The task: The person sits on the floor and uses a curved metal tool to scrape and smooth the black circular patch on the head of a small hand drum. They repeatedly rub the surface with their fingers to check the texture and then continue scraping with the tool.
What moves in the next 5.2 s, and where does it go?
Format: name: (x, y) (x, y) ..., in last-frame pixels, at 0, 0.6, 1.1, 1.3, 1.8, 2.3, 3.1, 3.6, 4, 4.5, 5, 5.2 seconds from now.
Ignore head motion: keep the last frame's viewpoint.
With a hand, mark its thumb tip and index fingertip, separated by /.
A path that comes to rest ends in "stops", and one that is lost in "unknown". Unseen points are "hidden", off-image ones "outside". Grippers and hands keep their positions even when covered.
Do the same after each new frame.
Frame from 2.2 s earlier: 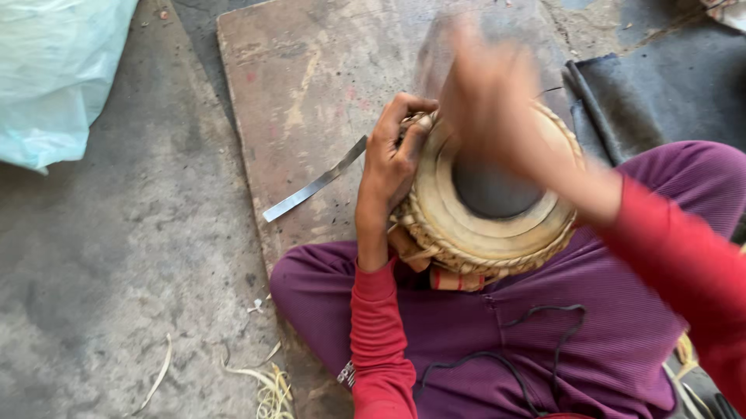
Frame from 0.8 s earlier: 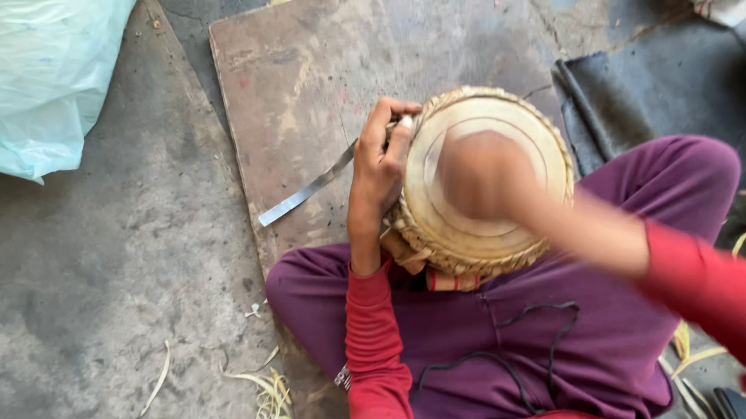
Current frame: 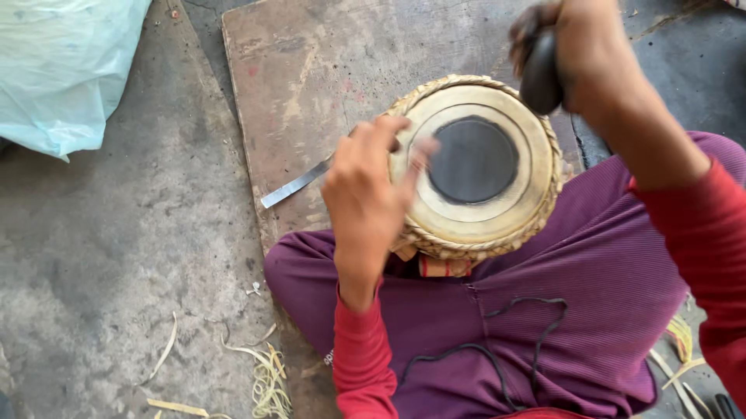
small hand drum (tabla): (471, 170) (472, 159) (450, 169) (411, 163) (418, 157) (413, 147) (399, 150) (416, 149) (404, 149) (415, 155) stops
smooth black stone: (541, 74) (471, 181) hidden hidden hidden hidden hidden hidden hidden hidden hidden hidden
left hand: (438, 150)/(409, 131) (480, 171)/(446, 138) (431, 76)/(427, 63) (454, 96)/(454, 83) (406, 63)/(412, 50) (369, 56)/(379, 43) (351, 62)/(360, 67) (361, 82)/(365, 86) (399, 114)/(397, 126) (356, 90)/(357, 99) (395, 115)/(389, 128) (386, 114)/(383, 126)
right hand: outside/(525, 31) (536, 114)/(519, 64) (531, 149)/(526, 109) (503, 144)/(504, 114) (507, 124)/(499, 104) (500, 119)/(493, 94) (497, 116)/(492, 95) (499, 118)/(492, 97) (500, 129)/(495, 109) (501, 133)/(496, 107) (502, 130)/(495, 108) (499, 127)/(492, 107)

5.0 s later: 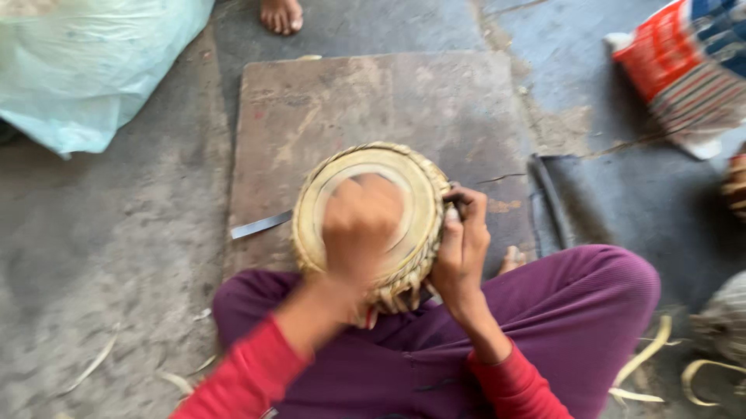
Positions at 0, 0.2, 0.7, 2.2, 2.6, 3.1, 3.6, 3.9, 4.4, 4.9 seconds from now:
small hand drum (tabla): (371, 221) (371, 220) (372, 222) (359, 212) (380, 211) (371, 204) (373, 209) (376, 210) (364, 209) (367, 204)
left hand: (363, 182)/(356, 193) (355, 180)/(351, 189) (343, 156)/(339, 169) (340, 155)/(337, 164) (337, 170)/(337, 171) (353, 180)/(355, 182) (344, 138)/(339, 136) (349, 116)/(349, 117) (400, 133)/(399, 134) (394, 125)/(395, 131)
right hand: (453, 215)/(451, 195) (452, 211)/(450, 193) (451, 207)/(447, 186) (446, 199)/(441, 186) (461, 192)/(452, 181) (460, 179)/(450, 175) (456, 177)/(447, 170) (458, 180)/(448, 174) (458, 186)/(453, 180) (456, 178)/(451, 175)

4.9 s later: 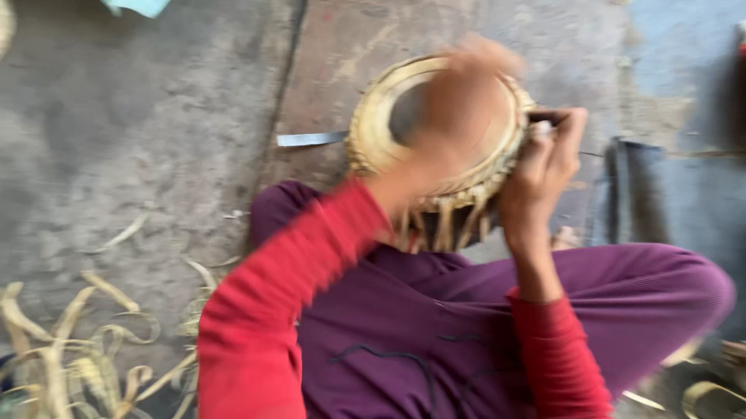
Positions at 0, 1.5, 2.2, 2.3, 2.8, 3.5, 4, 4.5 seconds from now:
small hand drum (tabla): (437, 142) (448, 148) (435, 134) (453, 145) (434, 139) (452, 139) (441, 132) (447, 143)
left hand: (485, 61)/(483, 69) (459, 40)/(457, 50) (477, 82)/(475, 82) (431, 36)/(428, 34) (482, 93)/(480, 85) (434, 83)/(428, 66) (432, 117)/(430, 107) (382, 34)/(380, 44)
right hand: (549, 135)/(542, 132) (554, 139)/(547, 133) (555, 130)/(548, 127) (551, 128)/(545, 121) (555, 138)/(548, 134) (552, 120)/(541, 114) (555, 136)/(544, 120) (556, 124)/(545, 111)

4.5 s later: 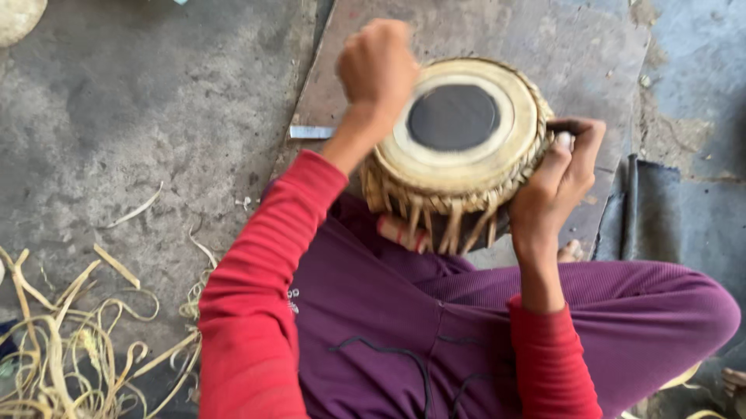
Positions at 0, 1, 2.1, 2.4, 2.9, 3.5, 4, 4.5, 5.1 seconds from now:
small hand drum (tabla): (457, 145) (461, 146) (511, 201) (511, 201) (506, 202) (510, 200) (507, 203) (511, 205) (537, 201)
smooth black stone: hidden hidden hidden hidden (597, 177) (623, 191) (509, 217) hidden hidden
left hand: (403, 38)/(400, 48) (512, 78)/(509, 88) (500, 82)/(515, 67) (552, 113)/(552, 108) (459, 195)/(433, 171) (577, 365)/(563, 299) (469, 230)/(447, 182) (468, 227)/(472, 185) (520, 221)/(525, 170)
right hand: (565, 137)/(555, 123) (565, 156)/(560, 149) (581, 253)/(587, 252) (617, 275)/(632, 272) (566, 146)/(605, 118) outside/(679, 124) (551, 186)/(528, 163) (563, 128)/(567, 100) (623, 143)/(607, 119)

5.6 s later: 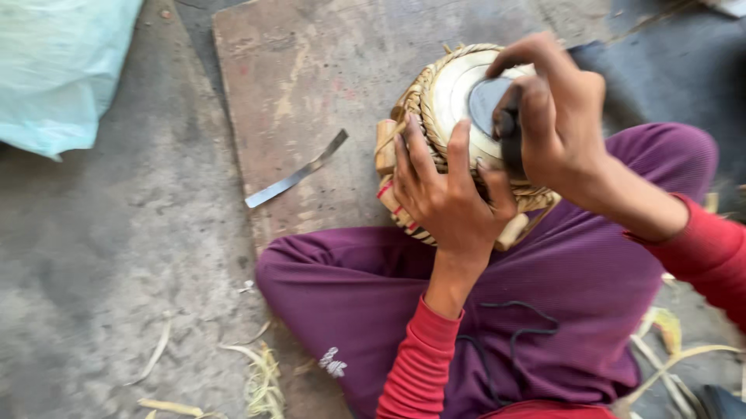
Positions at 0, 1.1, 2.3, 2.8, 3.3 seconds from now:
small hand drum (tabla): (472, 140) (492, 149) (491, 141) stops
left hand: (483, 175)/(462, 129) (474, 183)/(442, 139) (477, 191)/(421, 146) (481, 180)/(432, 143) (490, 180)/(436, 149)
right hand: (526, 93)/(506, 74) (508, 50)/(498, 34) (470, 35)/(468, 29) (458, 19)/outside (468, 116)/(461, 87)

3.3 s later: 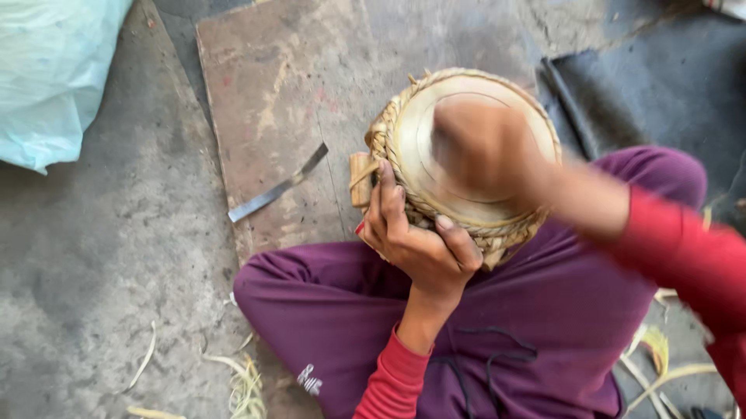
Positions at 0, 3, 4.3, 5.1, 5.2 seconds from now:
small hand drum (tabla): (463, 165) (453, 169) (439, 187) (434, 179) (438, 187)
left hand: (453, 211)/(400, 178) (455, 195)/(398, 169) (444, 192)/(402, 183) (496, 163)/(497, 163) (450, 93)/(450, 92)
right hand: (438, 140)/(431, 111) (425, 102)/(425, 66) (504, 97)/(495, 50) (553, 101)/(495, 94) (549, 100)/(497, 98)

